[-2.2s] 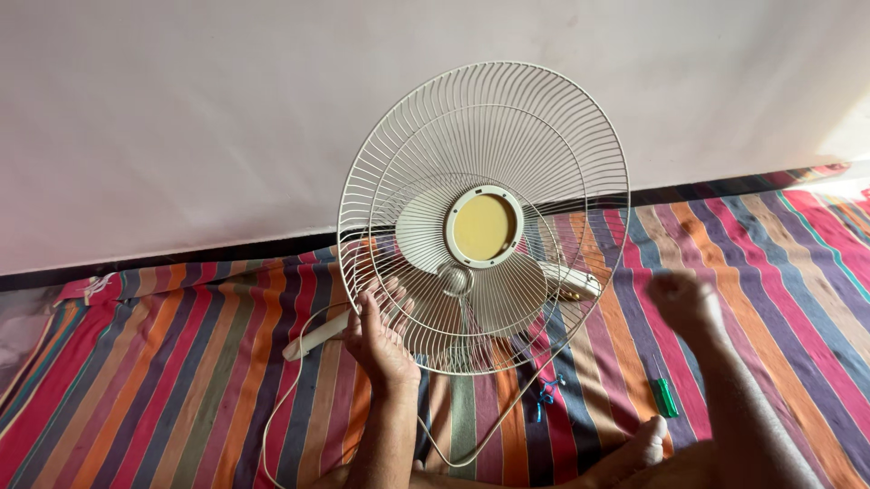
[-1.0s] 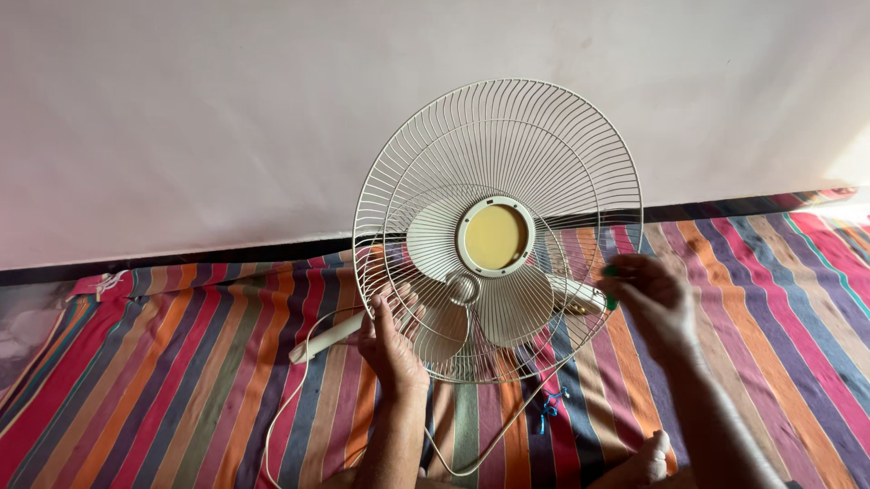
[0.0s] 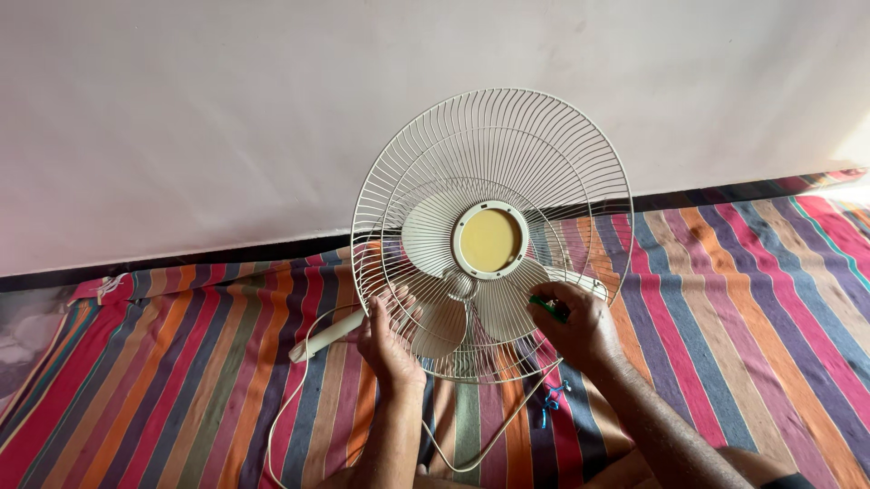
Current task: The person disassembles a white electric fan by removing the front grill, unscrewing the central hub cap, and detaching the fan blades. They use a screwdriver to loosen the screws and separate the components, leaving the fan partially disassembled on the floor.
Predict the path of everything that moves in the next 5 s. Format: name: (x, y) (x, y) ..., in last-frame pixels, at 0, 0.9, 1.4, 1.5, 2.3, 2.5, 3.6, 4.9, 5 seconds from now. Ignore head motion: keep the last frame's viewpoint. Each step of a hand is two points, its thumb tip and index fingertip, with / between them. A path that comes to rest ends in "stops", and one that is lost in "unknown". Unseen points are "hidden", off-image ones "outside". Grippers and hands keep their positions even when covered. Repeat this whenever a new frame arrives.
white wire front fan grill with yellow hub cap: (491, 239) (487, 246) (489, 244) (491, 244) (494, 244) (496, 246) (496, 245) (510, 254) (509, 253)
green-handled screwdriver: (542, 302) (527, 304) (528, 304) (529, 303) (534, 304) (533, 305) (526, 298) (513, 264) (512, 262)
left hand: (371, 297)/(387, 287) (379, 300)/(393, 292) (382, 299)/(394, 289) (382, 298)/(394, 288) (388, 298)/(399, 288) (390, 297)/(400, 289) (391, 300)/(401, 284) (393, 300)/(406, 299) (393, 303)/(407, 299)
right hand: (532, 308)/(535, 293) (521, 306)/(522, 292) (521, 307)/(523, 293) (522, 305)/(524, 290) (523, 301)/(524, 291) (524, 302)/(523, 293) (522, 301)/(523, 288) (508, 268)/(514, 253) (507, 266)/(514, 250)

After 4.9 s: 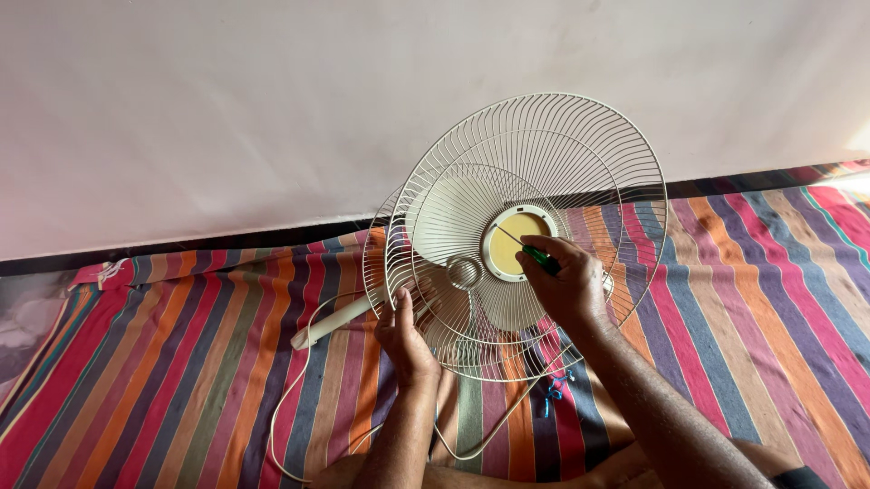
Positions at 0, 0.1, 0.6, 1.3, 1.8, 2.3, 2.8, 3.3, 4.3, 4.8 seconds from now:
white wire front fan grill with yellow hub cap: (522, 242) (521, 241) (521, 239) (520, 241) (518, 242) (520, 241) (520, 241) (530, 234) (601, 264) (607, 254)
left hand: (402, 288)/(414, 287) (401, 290)/(414, 286) (398, 289)/(414, 287) (399, 288)/(413, 283) (397, 291)/(415, 282) (402, 289)/(416, 282) (400, 290)/(416, 283) (421, 297)/(429, 282) (653, 460)/(643, 432) (632, 442)/(619, 402)
right hand: (520, 256)/(526, 241) (519, 254)/(526, 238) (518, 255)/(523, 238) (514, 255)/(519, 240) (515, 254)/(520, 238) (516, 253)/(522, 238) (520, 253)/(527, 239) (527, 250)/(523, 235) (590, 261)/(589, 248) (594, 250)/(592, 234)

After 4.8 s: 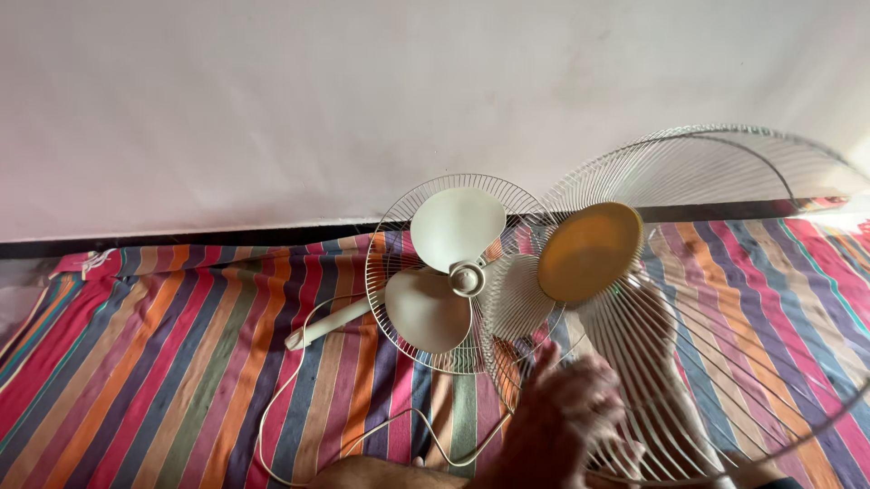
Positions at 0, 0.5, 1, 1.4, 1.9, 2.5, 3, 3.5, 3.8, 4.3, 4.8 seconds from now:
white wire front fan grill with yellow hub cap: (605, 265) (531, 252) (485, 267) (490, 298) (485, 305) (487, 307) stops
green-handled screwdriver: hidden (535, 273) (539, 300) (532, 321) (530, 321) (531, 311) (520, 327) (527, 324) stops
left hand: (625, 442)/(614, 404) (413, 308)/(423, 281) (383, 298)/(389, 285) (397, 317)/(403, 309) (399, 313)/(384, 318) (444, 297)/(437, 293) (495, 303)/(498, 305) (505, 302)/(512, 308) (512, 305)/(516, 308) stops
right hand: (593, 260)/(591, 245) (517, 275)/(510, 257) (518, 305)/(529, 284) (516, 321)/(523, 307) (524, 323)/(520, 312) (520, 317)/(521, 306) (511, 329)/(514, 315) (519, 325)/(524, 310) (521, 323)/(523, 307) (521, 325)/(524, 310) (520, 322)/(520, 304)

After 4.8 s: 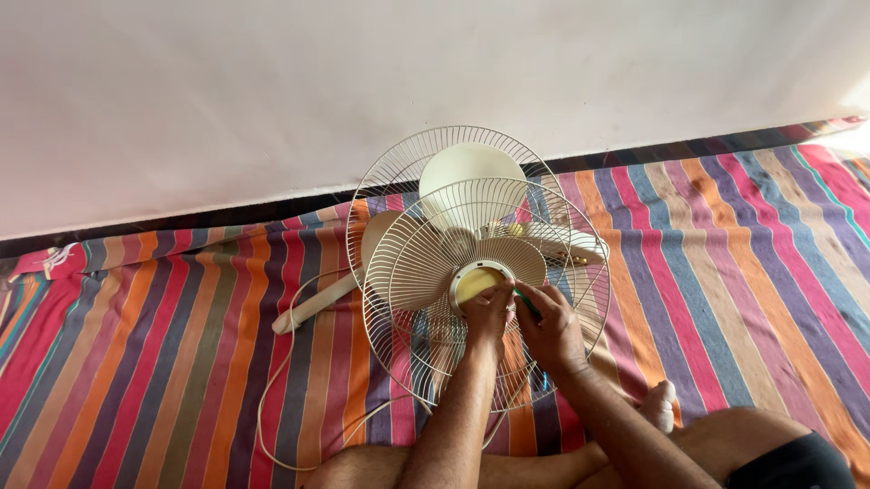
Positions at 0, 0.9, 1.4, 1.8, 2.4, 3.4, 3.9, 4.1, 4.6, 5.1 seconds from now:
green-handled screwdriver: (526, 303) (515, 295) (513, 290) (521, 294) (520, 297) (518, 297) (518, 299) (514, 301) (512, 296) (509, 296)

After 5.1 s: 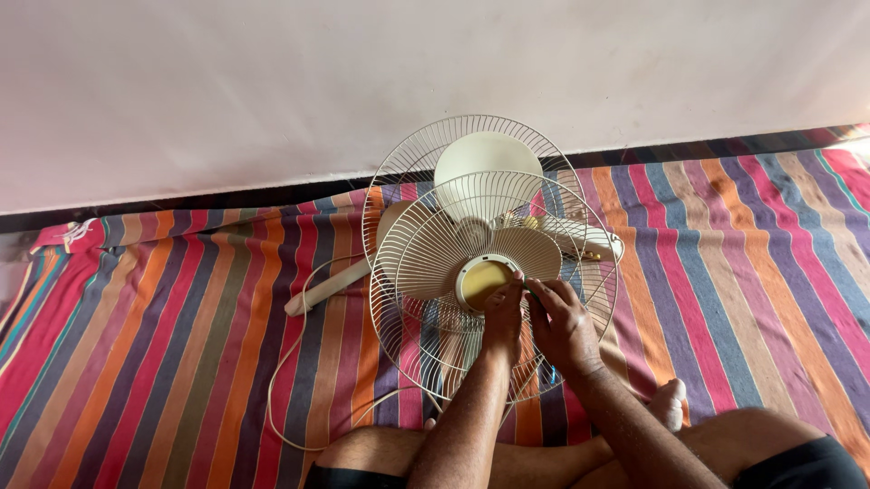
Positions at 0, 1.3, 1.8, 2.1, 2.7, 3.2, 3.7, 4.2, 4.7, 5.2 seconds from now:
white wire front fan grill with yellow hub cap: (489, 284) (494, 286) (498, 302) stops
green-handled screwdriver: (526, 288) (530, 291) (530, 286) (527, 285) (529, 293) (545, 271) (544, 275) stops
left hand: (516, 276)/(529, 289) (509, 272)/(509, 264) (514, 270)/(519, 262) (514, 268)/(520, 262) (483, 249)/(485, 238) (516, 269)/(523, 267) (511, 276)/(519, 274) stops
right hand: (531, 298)/(531, 280) (545, 296)/(537, 293) (543, 292)/(534, 295) (542, 292)/(533, 296) (542, 292)/(533, 293) (563, 276)/(560, 267) (558, 280)/(555, 270) (562, 281)/(552, 276) stops

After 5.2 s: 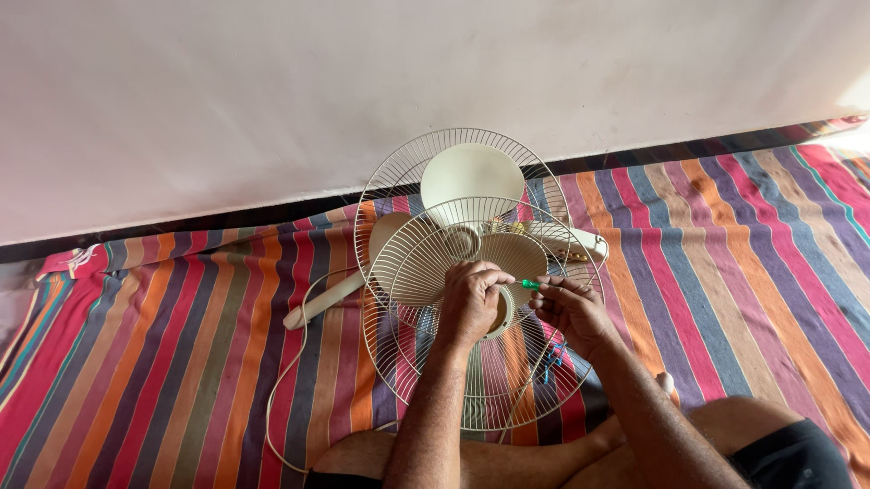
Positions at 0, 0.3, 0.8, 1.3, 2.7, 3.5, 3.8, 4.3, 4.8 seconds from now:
white wire front fan grill with yellow hub cap: (483, 311) (483, 311) (483, 311) (483, 311) (495, 311) (483, 328) (486, 325) (509, 298) (516, 295)
green-handled screwdriver: (529, 284) (523, 289) (526, 307) (527, 314) (567, 345) (618, 303) (610, 321) hidden hidden
left hand: (502, 285)/(509, 283) (513, 292)/(517, 277) (476, 278)/(468, 271) (499, 292)/(499, 280) (509, 331)/(505, 325) (373, 310)/(336, 298) (374, 322)/(370, 325) (369, 294)/(394, 296) (429, 272)/(456, 275)
right hand: (549, 287)/(540, 281) (539, 295)/(534, 287) (537, 312)/(534, 303) (533, 319)/(532, 313) (556, 345)/(558, 333) (606, 301)/(620, 292) (592, 321)/(601, 321) (630, 288)/(625, 300) (635, 285)/(628, 292)

